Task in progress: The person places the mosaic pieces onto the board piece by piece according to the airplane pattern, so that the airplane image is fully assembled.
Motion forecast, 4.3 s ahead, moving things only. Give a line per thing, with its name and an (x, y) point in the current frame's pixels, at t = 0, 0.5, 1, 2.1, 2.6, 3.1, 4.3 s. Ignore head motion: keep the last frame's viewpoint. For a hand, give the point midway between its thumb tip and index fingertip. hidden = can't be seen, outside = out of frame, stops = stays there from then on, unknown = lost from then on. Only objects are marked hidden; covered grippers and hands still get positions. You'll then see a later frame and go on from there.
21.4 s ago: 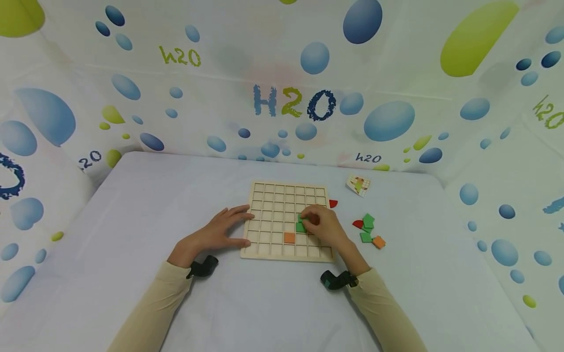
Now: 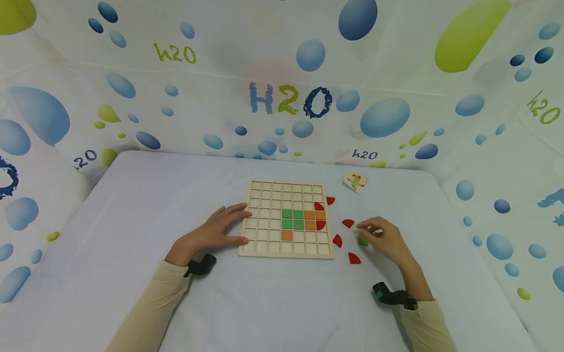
orange square mosaic piece: hidden hidden (379, 236) (379, 236) (372, 234) (360, 233) (332, 227)
right hand: (352, 229) (364, 232) (368, 237) (368, 235) (361, 232) (349, 232) (321, 228)

